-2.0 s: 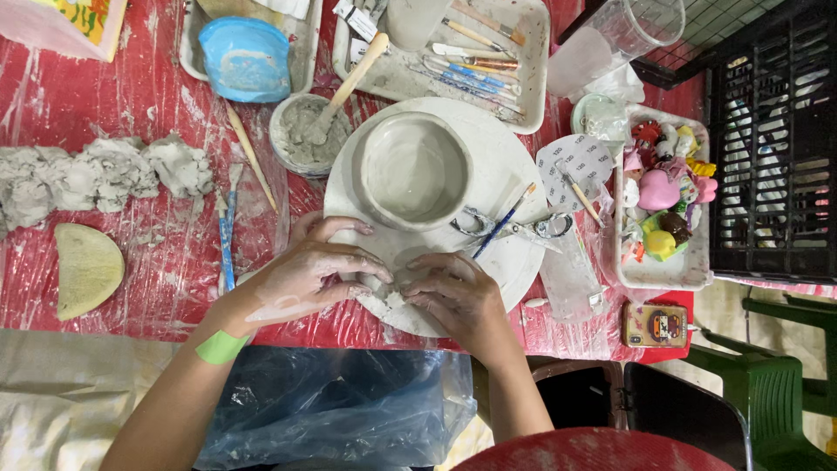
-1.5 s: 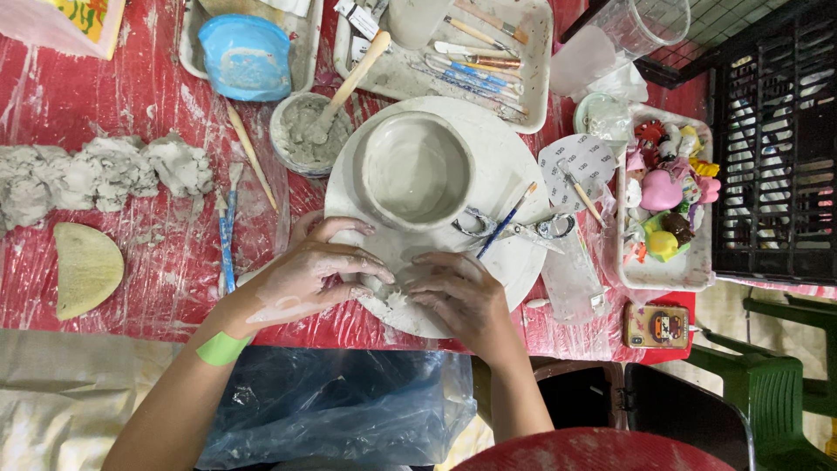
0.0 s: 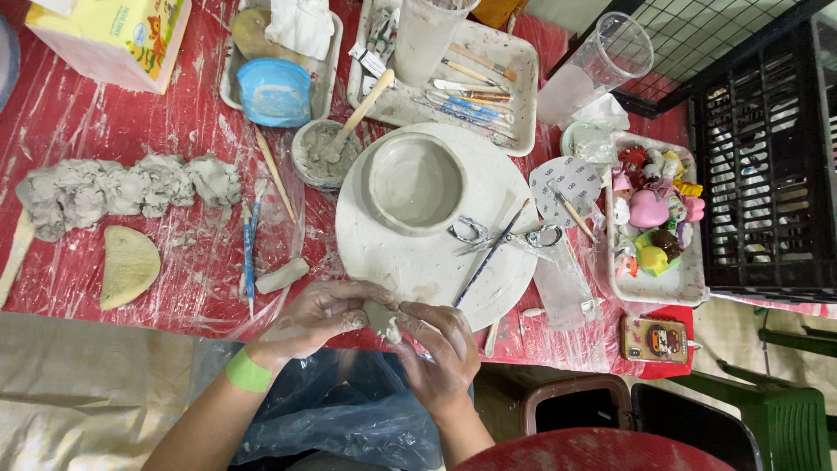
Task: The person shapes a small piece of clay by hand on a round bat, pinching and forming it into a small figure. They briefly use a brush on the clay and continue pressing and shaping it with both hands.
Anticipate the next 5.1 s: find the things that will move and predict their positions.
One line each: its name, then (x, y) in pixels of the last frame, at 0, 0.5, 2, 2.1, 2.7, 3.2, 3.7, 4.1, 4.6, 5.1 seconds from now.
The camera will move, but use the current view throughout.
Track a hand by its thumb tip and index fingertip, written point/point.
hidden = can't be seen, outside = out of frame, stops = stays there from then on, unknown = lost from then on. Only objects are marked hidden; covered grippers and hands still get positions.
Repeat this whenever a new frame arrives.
small grey clay figure: (382, 321) (386, 317) (390, 327) (390, 328) (392, 323) (399, 320) (415, 309) (409, 300) (412, 292) (413, 292)
left hand: (373, 314)/(397, 295) (373, 313)/(396, 295) (374, 317)/(405, 308) (374, 316)/(405, 309) (377, 313)/(407, 302) (378, 321)/(399, 298) (392, 316)/(412, 292) (391, 307)/(411, 284) (389, 302)/(416, 276) (389, 300)/(413, 277)
right hand: (363, 307)/(388, 282) (368, 304)/(391, 280) (392, 322)/(394, 304) (393, 322)/(396, 306) (374, 327)/(381, 284) (419, 294)/(418, 267) (437, 314)/(428, 299) (420, 304)/(418, 291) (424, 282)/(421, 263) (417, 280)/(414, 266)

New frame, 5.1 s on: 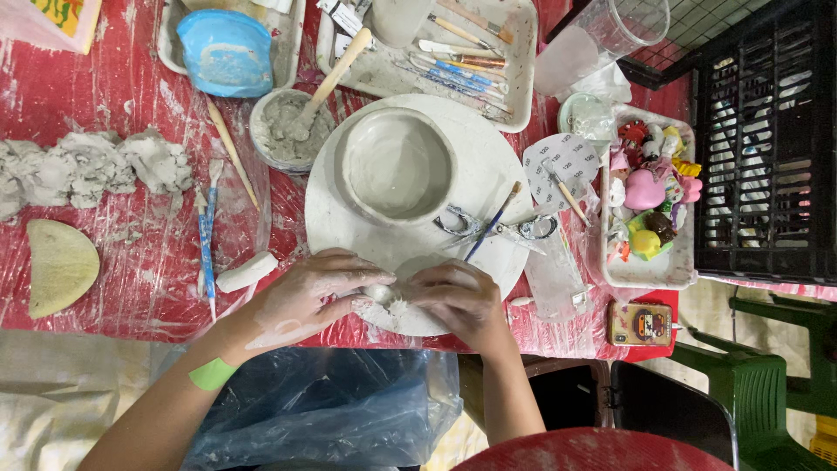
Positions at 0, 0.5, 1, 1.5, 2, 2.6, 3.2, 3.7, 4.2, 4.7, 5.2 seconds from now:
small grey clay figure: (391, 300) (401, 306) (395, 313) (394, 323) (396, 323) (387, 332) (372, 328) (374, 328) (379, 322) stops
left hand: (365, 305)/(392, 279) (370, 327)/(385, 312) (362, 356)/(384, 339) (363, 371)/(393, 354) (357, 366)/(391, 353) (361, 338)/(379, 303) (360, 318)/(389, 303) (363, 320)/(386, 296) (363, 327)/(379, 295) (366, 338)/(382, 309) (363, 328)/(384, 299)
right hand: (396, 290)/(392, 276) (381, 297)/(409, 273) (405, 290)/(417, 274) (399, 312)/(408, 301) (423, 296)/(415, 295) (407, 325)/(404, 314) (375, 321)/(373, 301) (390, 309)/(417, 287) (401, 312)/(419, 287) (382, 326)/(394, 315) (404, 310)/(405, 290)

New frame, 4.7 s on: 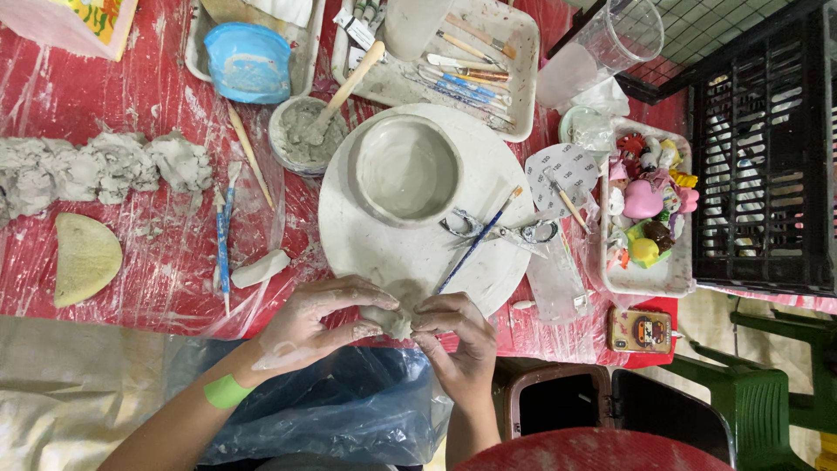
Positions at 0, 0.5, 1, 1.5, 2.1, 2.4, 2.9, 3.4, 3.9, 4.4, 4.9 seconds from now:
small grey clay figure: (392, 319) (392, 315) (390, 318) (393, 316) (394, 311) (396, 310) (399, 307) (387, 298) (391, 304) (391, 297) (406, 312)
left hand: (374, 330)/(390, 302) (371, 321)/(391, 295) (370, 316)/(391, 297) (371, 323)/(390, 297) (374, 325)/(386, 294) (378, 325)/(386, 294) (382, 325)/(384, 291) (379, 318)/(372, 284) (380, 322)/(375, 291) (383, 317)/(374, 285) (388, 338)/(387, 315)
right hand: (392, 315)/(403, 304) (412, 300)/(413, 282) (397, 310)/(398, 288) (397, 304)/(405, 291) (395, 296)/(409, 289) (394, 292)/(407, 284) (401, 286)/(413, 276) (398, 278)/(406, 265) (396, 282)/(409, 274) (388, 274)/(404, 267) (415, 290)/(430, 272)

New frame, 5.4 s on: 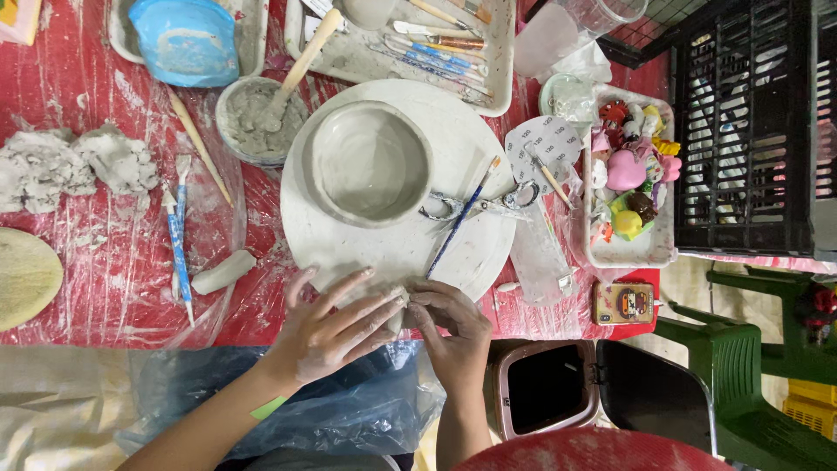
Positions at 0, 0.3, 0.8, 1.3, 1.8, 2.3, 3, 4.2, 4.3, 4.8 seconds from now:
small grey clay figure: (395, 309) (404, 309) (409, 313) (393, 305) (374, 304) (369, 303) (373, 300) (371, 310) (366, 315) (351, 362)
left hand: (393, 335)/(399, 300) (401, 338)/(407, 302) (412, 352)/(389, 295) (358, 313)/(376, 288) (344, 315)/(373, 294) (356, 339)/(366, 318) (363, 327)/(361, 311) (361, 328)/(375, 283) (357, 328)/(371, 294) (344, 385)/(362, 340)
right hand: (406, 293)/(406, 276) (413, 295)/(417, 282) (428, 311)/(447, 279) (413, 307)/(423, 275) (376, 317)/(406, 252) (372, 314)/(406, 254) (385, 312)/(389, 298) (379, 307)/(381, 292) (375, 309)/(375, 296) (369, 367)/(368, 340)

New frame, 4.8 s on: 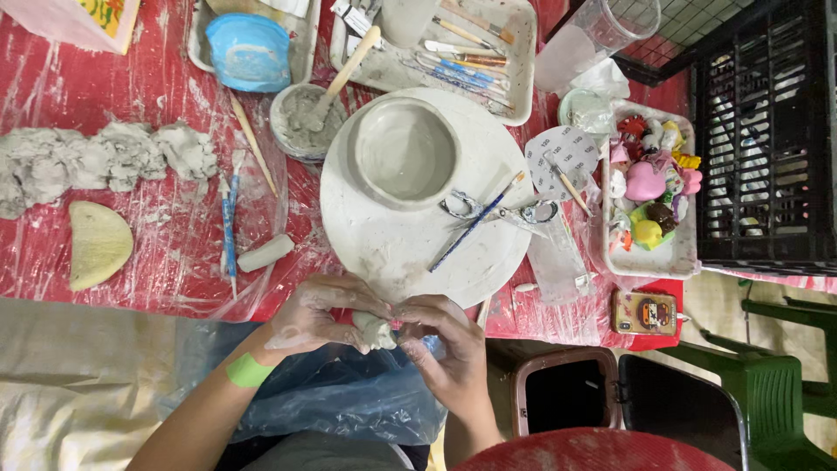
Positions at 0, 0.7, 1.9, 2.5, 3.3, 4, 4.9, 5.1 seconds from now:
small grey clay figure: (375, 330) (378, 318) (375, 328) (378, 326) (375, 325) (379, 293) (392, 306) (386, 289)
left hand: (367, 354)/(386, 314) (372, 340)/(384, 304) (364, 351)/(385, 314) (366, 352)/(388, 314) (364, 348)/(386, 311) (369, 309)/(373, 275) (381, 325)/(386, 283) (381, 314)/(384, 262)
right hand: (392, 331)/(393, 306) (416, 332)/(406, 311) (391, 312)/(382, 307) (389, 308)/(388, 295) (406, 298)/(393, 295) (411, 285)/(430, 240) (379, 304)/(395, 243) (363, 305)/(400, 237)

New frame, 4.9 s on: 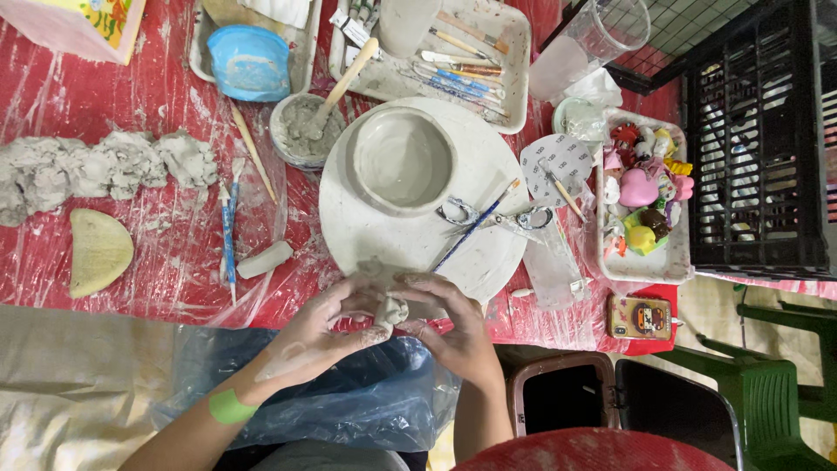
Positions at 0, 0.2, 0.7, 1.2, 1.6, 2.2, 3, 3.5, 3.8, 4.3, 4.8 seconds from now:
small grey clay figure: (390, 313) (384, 296) (374, 286) (372, 282) (367, 278) (366, 275) (367, 284) (369, 295) (374, 287) (376, 271) (371, 277)
left hand: (379, 332)/(384, 290) (379, 321)/(382, 269) (378, 309)/(369, 264) (372, 297)/(361, 260) (365, 284)/(342, 252) (356, 282)/(342, 254) (365, 294)/(337, 249) (368, 310)/(341, 248) (374, 296)/(356, 240) (378, 287)/(378, 253) (365, 310)/(365, 267)
right hand: (377, 311)/(393, 250) (362, 311)/(397, 245) (350, 292)/(371, 238) (375, 272)/(398, 235) (362, 278)/(390, 236) (378, 274)/(403, 238) (364, 275)/(364, 241) (325, 295)/(358, 250) (323, 288)/(355, 214) (361, 281)/(374, 215) (354, 276)/(352, 238)

